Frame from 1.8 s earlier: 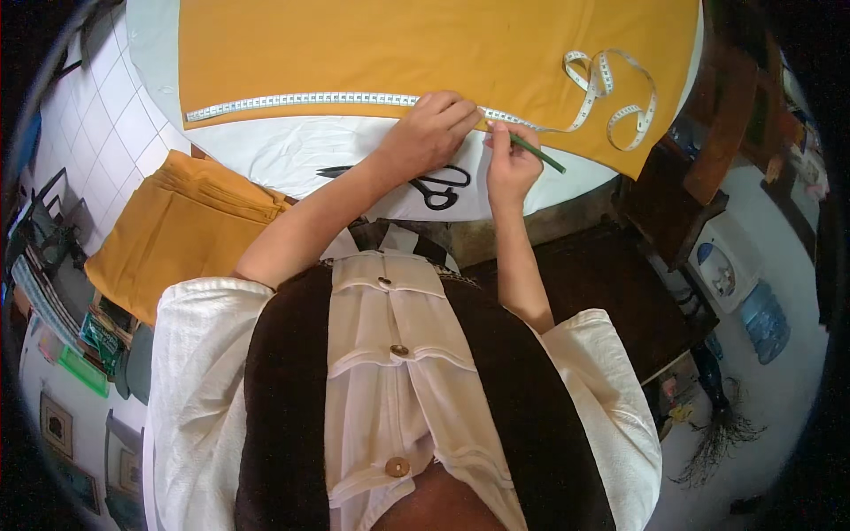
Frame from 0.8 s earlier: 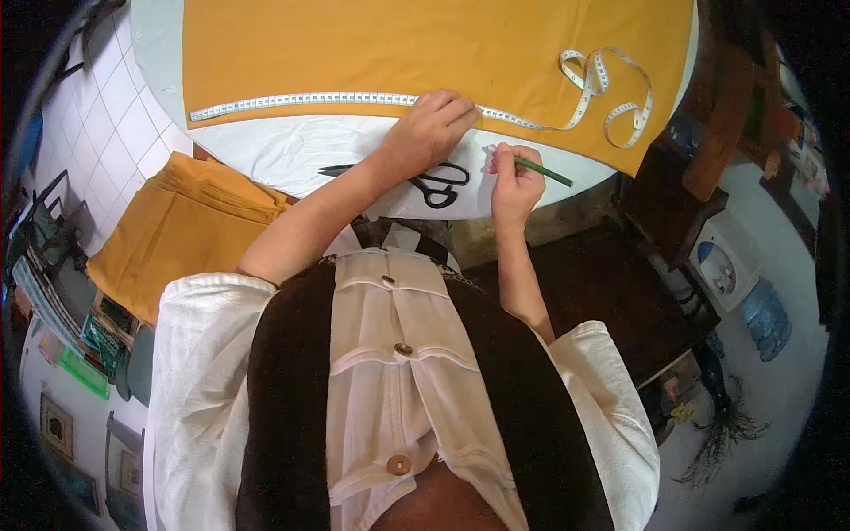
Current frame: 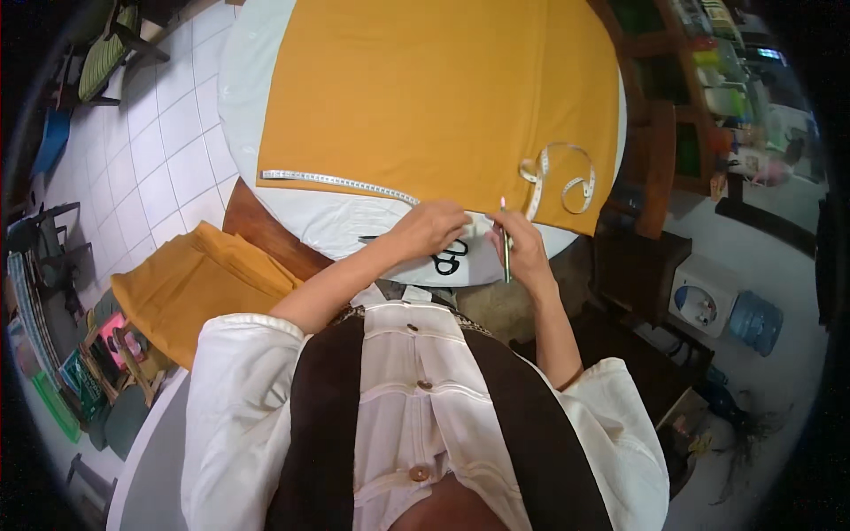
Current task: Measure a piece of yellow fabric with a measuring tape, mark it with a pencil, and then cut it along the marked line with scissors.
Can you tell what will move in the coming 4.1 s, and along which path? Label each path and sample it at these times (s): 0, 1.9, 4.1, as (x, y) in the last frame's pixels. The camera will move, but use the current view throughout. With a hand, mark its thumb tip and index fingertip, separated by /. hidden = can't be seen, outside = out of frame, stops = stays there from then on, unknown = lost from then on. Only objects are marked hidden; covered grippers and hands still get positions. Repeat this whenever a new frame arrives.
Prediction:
white measuring tape: (478, 216) (591, 516) (322, 470)
left hand: (461, 228)/(464, 219) (319, 528)/(300, 501) (318, 418)/(322, 390)
right hand: (496, 236)/(496, 220) (677, 521)/outside (697, 501)/(720, 502)

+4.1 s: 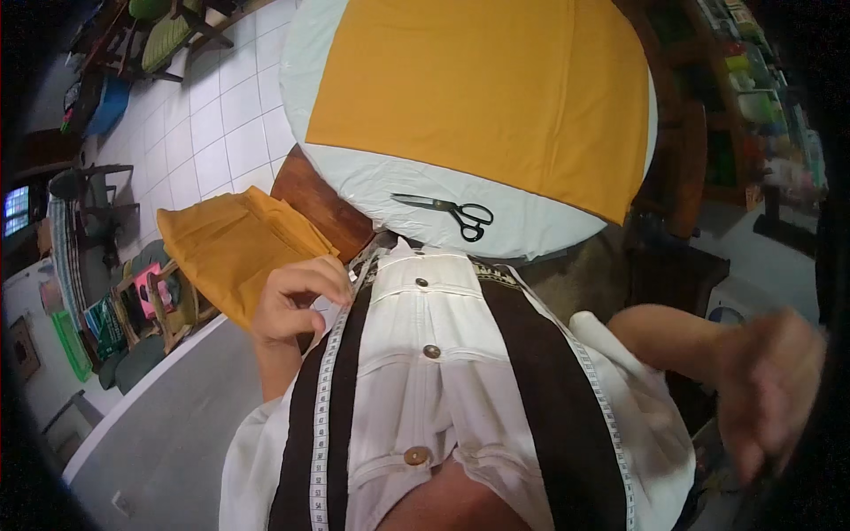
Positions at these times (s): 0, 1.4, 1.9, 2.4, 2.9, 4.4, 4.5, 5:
white measuring tape: (323, 398) (275, 367) (282, 371) (316, 361) stops
black scissors: (448, 207) (457, 205) (452, 207) (498, 207) (523, 239) (508, 236) stops
left hand: (333, 333)/(343, 306) (367, 255)/(371, 251) outside/(164, 530) (386, 232)/(388, 222) (451, 187)/(451, 185) (486, 204)/(504, 172) (488, 205)/(509, 174) (495, 158)/(504, 126)
right hand: (736, 464)/(768, 450) (491, 226)/(488, 218) (475, 222)/(474, 220) (495, 243)/(500, 223) (500, 271)/(508, 260) (479, 268)/(484, 257) stops

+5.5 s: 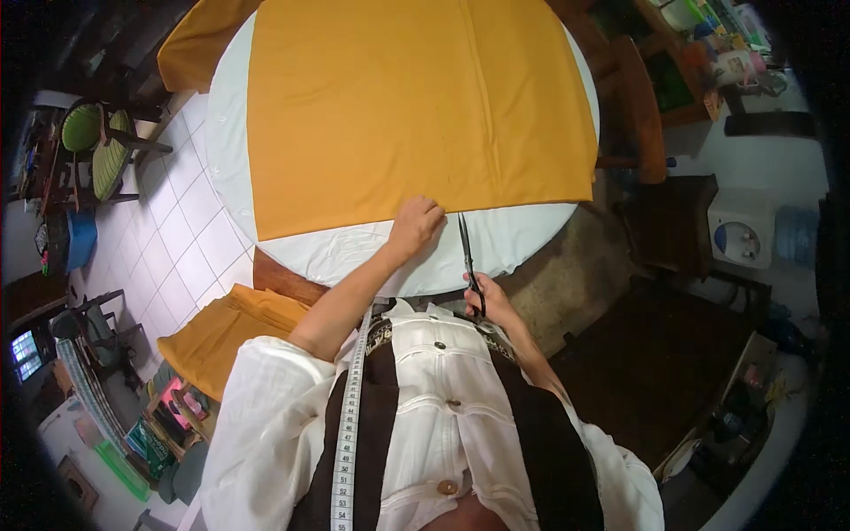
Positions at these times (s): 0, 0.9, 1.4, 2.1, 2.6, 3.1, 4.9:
right hand: (463, 292)/(463, 278) (460, 281)/(457, 274) (460, 278)/(457, 273) stops

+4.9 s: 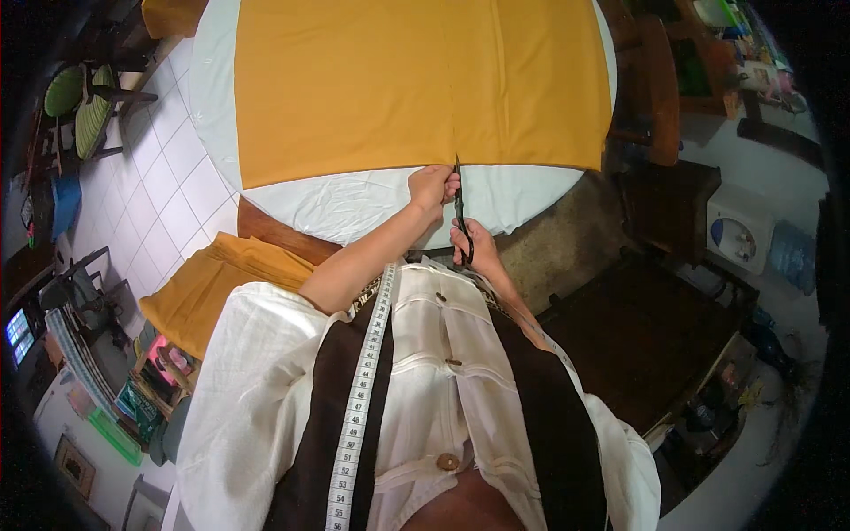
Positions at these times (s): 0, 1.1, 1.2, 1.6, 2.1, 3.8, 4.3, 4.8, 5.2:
left hand: (448, 169)/(450, 171) (452, 164)/(452, 165) (452, 164)/(451, 165) (446, 167)/(445, 167) (449, 152)/(444, 120) (452, 154)/(446, 120) unknown

